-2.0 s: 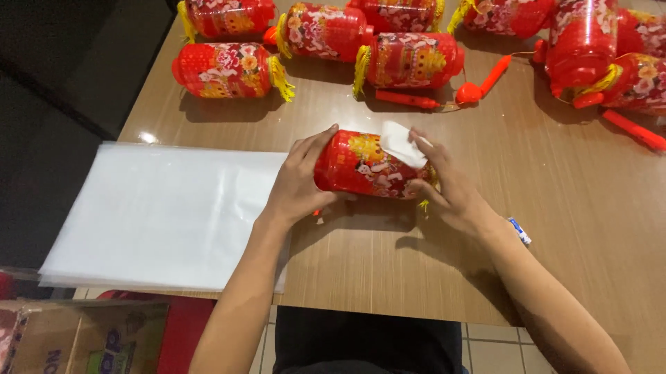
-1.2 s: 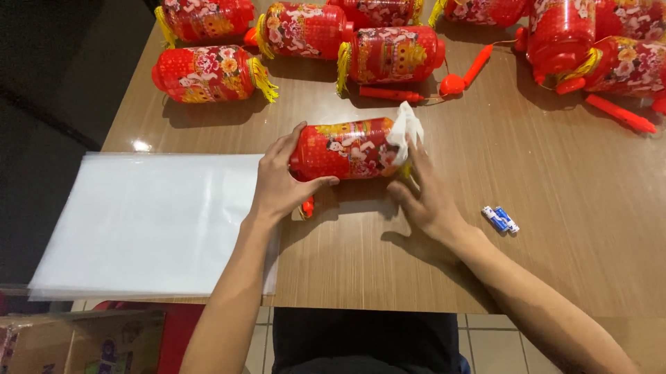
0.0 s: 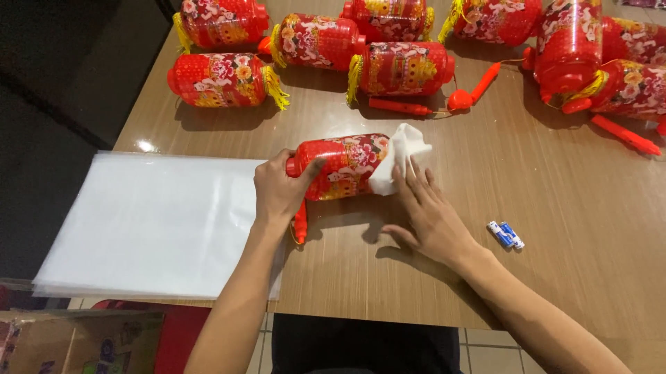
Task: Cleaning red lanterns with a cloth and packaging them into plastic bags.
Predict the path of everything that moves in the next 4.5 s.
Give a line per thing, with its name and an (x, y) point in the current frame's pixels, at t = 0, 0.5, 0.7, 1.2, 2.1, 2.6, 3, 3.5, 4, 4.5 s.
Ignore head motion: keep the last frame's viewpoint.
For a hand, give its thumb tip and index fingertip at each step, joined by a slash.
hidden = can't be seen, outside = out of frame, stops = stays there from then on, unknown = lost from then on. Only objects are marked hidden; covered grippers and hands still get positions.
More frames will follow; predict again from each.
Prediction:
red floral lantern: (343, 166) (374, 157) (383, 154) (377, 154) (388, 160) (356, 151) (373, 150) (369, 140) (373, 135) (366, 135)
white wiping cloth: (399, 158) (353, 146) (339, 156) (326, 151) (353, 155) (382, 144) (353, 151) (410, 119) (347, 145) (362, 144)
left hand: (325, 159)/(303, 158) (315, 164)/(316, 138) (335, 184)/(330, 147) (342, 185)/(292, 113) (322, 173)/(328, 145) (311, 151)/(317, 145) (319, 161)/(329, 161) (346, 173)/(331, 127) (318, 178)/(321, 137) (352, 200)/(325, 140)
right hand: (378, 230)/(388, 169) (340, 215)/(334, 164) (333, 217)/(321, 168) (339, 178)/(333, 149) (347, 225)/(342, 191) (352, 216)/(356, 162) (337, 225)/(339, 168) (386, 163)/(402, 124) (329, 226)/(335, 177) (342, 230)/(345, 170)

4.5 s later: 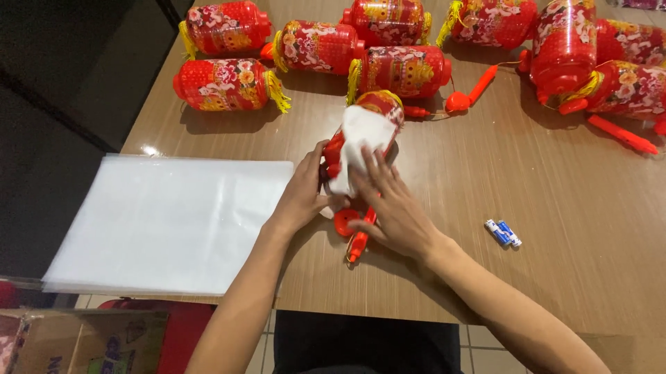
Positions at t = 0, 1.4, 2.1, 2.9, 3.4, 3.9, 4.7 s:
red floral lantern: (366, 135) (352, 141) (348, 121) (346, 120) (369, 128) (363, 119) (389, 155)
white wiping cloth: (362, 143) (391, 137) (370, 156) (365, 132) (425, 129) (368, 154) (445, 102)
left hand: (353, 199)/(327, 141) (344, 173)/(319, 145) (313, 148)/(311, 138) (306, 146)/(313, 126) (328, 162)/(330, 123) (323, 161)/(321, 130) (361, 206)/(353, 142)
right hand: (343, 227)/(345, 169) (356, 200)/(365, 173) (339, 209)/(354, 160) (326, 231)/(336, 171) (422, 155)/(412, 121) (339, 220)/(343, 165) (442, 132)/(439, 99)

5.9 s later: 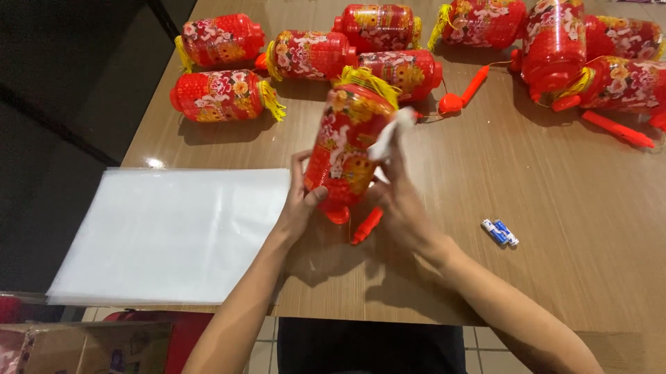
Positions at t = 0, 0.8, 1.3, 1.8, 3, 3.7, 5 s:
red floral lantern: (349, 140) (334, 140) (318, 131) (333, 146) (286, 132) (296, 131) (278, 130)
white wiping cloth: (389, 136) (356, 162) (347, 179) (355, 156) (341, 163) (357, 184) (391, 147)
left hand: (332, 187)/(323, 150) (310, 176)/(316, 142) (289, 164)/(314, 144) (313, 177)/(319, 147) (293, 161)/(273, 143) (301, 172)/(289, 130) (259, 160)/(278, 135)
right hand: (368, 183)/(399, 118) (335, 222)/(353, 153) (323, 248)/(342, 173) (335, 230)/(338, 180) (322, 228)/(324, 188) (357, 192)/(361, 166) (407, 163)/(400, 134)

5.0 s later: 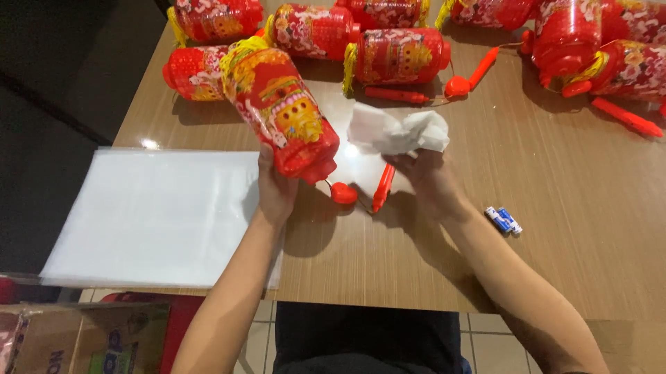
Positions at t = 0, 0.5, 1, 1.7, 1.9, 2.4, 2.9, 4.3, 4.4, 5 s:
red floral lantern: (281, 110) (278, 111) (271, 111) (273, 113) (271, 113) (272, 114) (285, 115) (316, 126) stops
white wiping cloth: (399, 131) (340, 198) (352, 189) (359, 191) (350, 188) (363, 184) (370, 197) (359, 196) (361, 188) (356, 187)
red lantern handle tube: (384, 186) (384, 186) (384, 186) (384, 186) (384, 186) (384, 186) hidden (397, 186) (402, 184) hidden
left hand: (261, 141)/(280, 116) (257, 137)/(283, 119) (253, 131)/(280, 112) (255, 129)/(281, 114) (253, 128)/(277, 114) (252, 128)/(276, 114) (276, 127)/(276, 116) (356, 187)/(353, 173) (352, 185)/(351, 174) (348, 176)/(351, 171)
right hand: (415, 148)/(409, 118) (340, 205)/(341, 181) (357, 189)/(345, 173) (365, 197)/(349, 173) (366, 204)/(337, 159) (356, 190)/(342, 177) (369, 208)/(357, 154) (367, 192)/(369, 182) (372, 186)/(375, 176) (365, 188)/(366, 173)

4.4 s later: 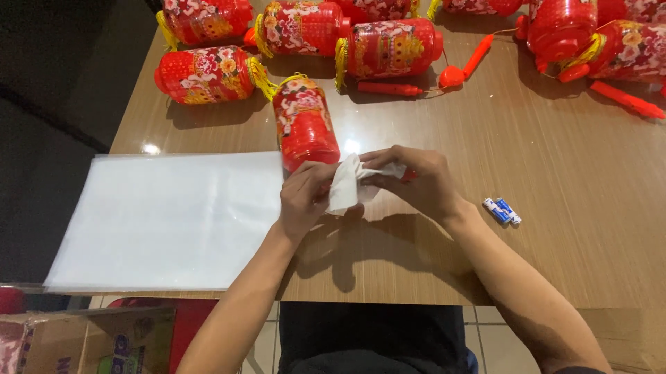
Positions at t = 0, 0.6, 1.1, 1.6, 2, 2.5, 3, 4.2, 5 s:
white wiping cloth: (354, 182) (348, 181) (364, 181) (369, 164) (369, 171) (377, 157) (356, 188) (408, 153) (384, 188)
red lantern handle tube: (387, 176) hidden hidden (339, 157) (342, 165) (338, 153) hidden (354, 150) (363, 158)
left hand: (346, 179)/(344, 168) (341, 171)/(344, 165) (338, 169)/(346, 153) (325, 156)/(318, 135) (346, 169)/(342, 158) (326, 156)/(320, 147) (345, 174)/(341, 169) (323, 157)/(319, 148) (336, 165)/(336, 150)
right hand: (366, 179)/(368, 169) (358, 182)/(358, 167) (379, 182)/(371, 157) (383, 166)/(379, 148) (379, 172)/(375, 156) (392, 153)/(388, 139) (366, 180)/(355, 168) (409, 151)/(410, 140) (379, 157)/(370, 142)

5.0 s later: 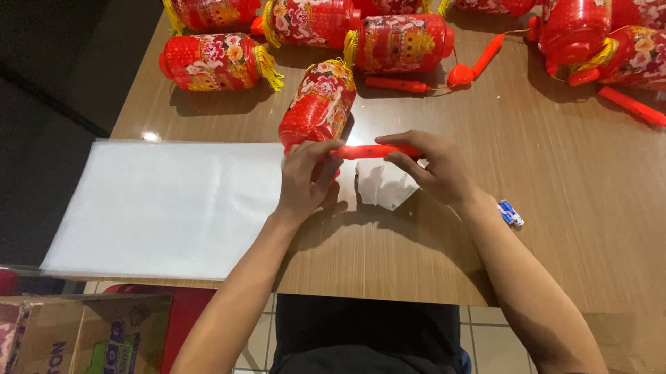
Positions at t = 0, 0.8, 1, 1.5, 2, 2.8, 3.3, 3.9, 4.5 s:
red lantern handle tube: (378, 152) (377, 162) (377, 160) (378, 164) (391, 142) (433, 172) (465, 194) (370, 162) (376, 169)
pair of blue and white batteries: (510, 213) (510, 213) (510, 213) (510, 213) (510, 213) (510, 213) (512, 207) (437, 158) (425, 169)
left hand: (343, 159)/(344, 143) (341, 167)/(333, 168) (339, 169)/(334, 166) (343, 169)/(335, 175) (343, 171)/(332, 181) (439, 184)/(435, 170) (472, 203)/(471, 187) (384, 167)/(384, 145) (388, 176)/(388, 157)
right hand: (387, 152)/(379, 137) (375, 171)/(378, 159) (375, 174)/(379, 146) (383, 160)/(388, 157) (393, 143)/(397, 141) (482, 189)/(488, 177) (500, 209)/(501, 197) (426, 155)/(413, 133) (403, 165)/(415, 153)

